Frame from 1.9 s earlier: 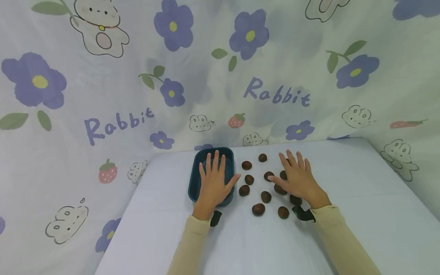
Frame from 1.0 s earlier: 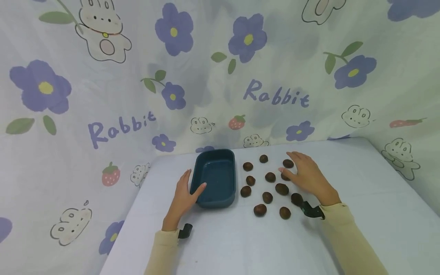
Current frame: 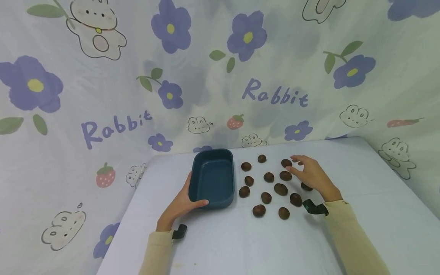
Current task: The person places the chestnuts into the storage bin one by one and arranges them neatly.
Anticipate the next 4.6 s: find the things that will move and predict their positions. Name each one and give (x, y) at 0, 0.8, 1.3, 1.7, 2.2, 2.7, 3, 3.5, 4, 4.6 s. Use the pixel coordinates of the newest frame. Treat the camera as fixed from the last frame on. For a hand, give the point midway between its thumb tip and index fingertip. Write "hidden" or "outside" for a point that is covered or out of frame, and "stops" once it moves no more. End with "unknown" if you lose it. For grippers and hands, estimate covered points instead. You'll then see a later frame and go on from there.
brown chestnut: (285, 176) (285, 176) (284, 176) (284, 176) (284, 171) (275, 170) (265, 168) (247, 169) (228, 172) (213, 180)
right hand: (283, 164) (282, 174) (279, 177) (279, 177) (279, 173) (271, 170) (262, 169) (242, 169) (223, 173) (206, 181)

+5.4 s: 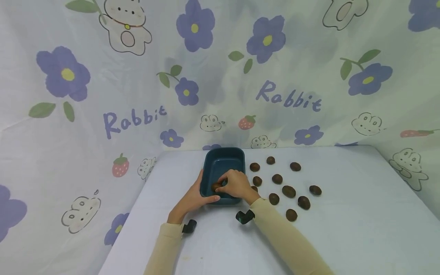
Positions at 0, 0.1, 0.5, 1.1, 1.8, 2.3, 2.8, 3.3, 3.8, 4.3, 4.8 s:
right hand: (209, 188) (209, 189) (209, 192) (212, 181) (263, 161) (271, 170) (273, 174) (272, 178) (271, 179) (271, 179) (265, 179)

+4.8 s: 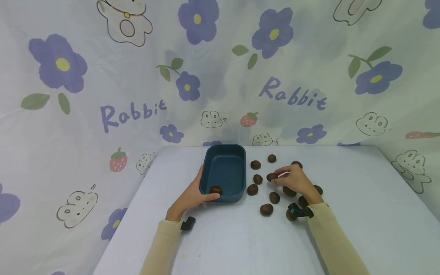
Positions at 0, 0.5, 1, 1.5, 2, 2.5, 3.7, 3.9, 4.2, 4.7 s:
brown chestnut: (272, 177) (262, 173) (246, 175) (235, 178) (230, 182) (227, 186) (224, 190) stops
right hand: (266, 179) (257, 174) (240, 177) (228, 179) (223, 184) (219, 189) (216, 194) (215, 194) (218, 182) (244, 170)

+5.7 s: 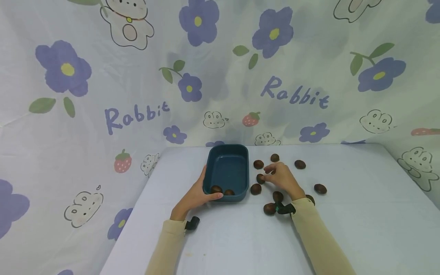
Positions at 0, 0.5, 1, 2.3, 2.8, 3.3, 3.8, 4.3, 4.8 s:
brown chestnut: (261, 179) (261, 178) (260, 178) (257, 172) (252, 171) (247, 175) (244, 178) (240, 182) (238, 184)
right hand: (257, 175) (255, 179) (254, 179) (251, 173) (246, 173) (241, 176) (236, 180) (233, 184) (232, 187)

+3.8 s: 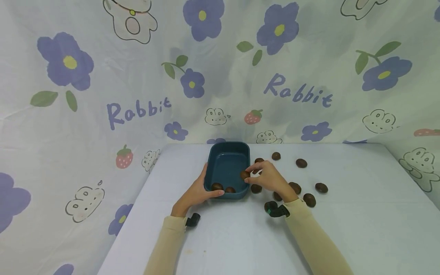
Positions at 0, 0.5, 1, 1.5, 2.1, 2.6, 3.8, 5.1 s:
brown chestnut: (245, 176) (242, 179) (240, 182) (240, 185) stops
right hand: (238, 178) (234, 182) (233, 184) (232, 186) (230, 189) (230, 189) (302, 153) (300, 163)

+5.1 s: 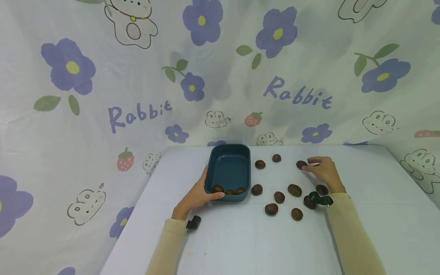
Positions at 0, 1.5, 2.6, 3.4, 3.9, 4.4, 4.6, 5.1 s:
brown chestnut: (301, 165) (297, 164) (266, 163) (229, 172) (222, 178) (222, 180) stops
right hand: (300, 165) (293, 166) (262, 164) (223, 172) (215, 179) (214, 182) stops

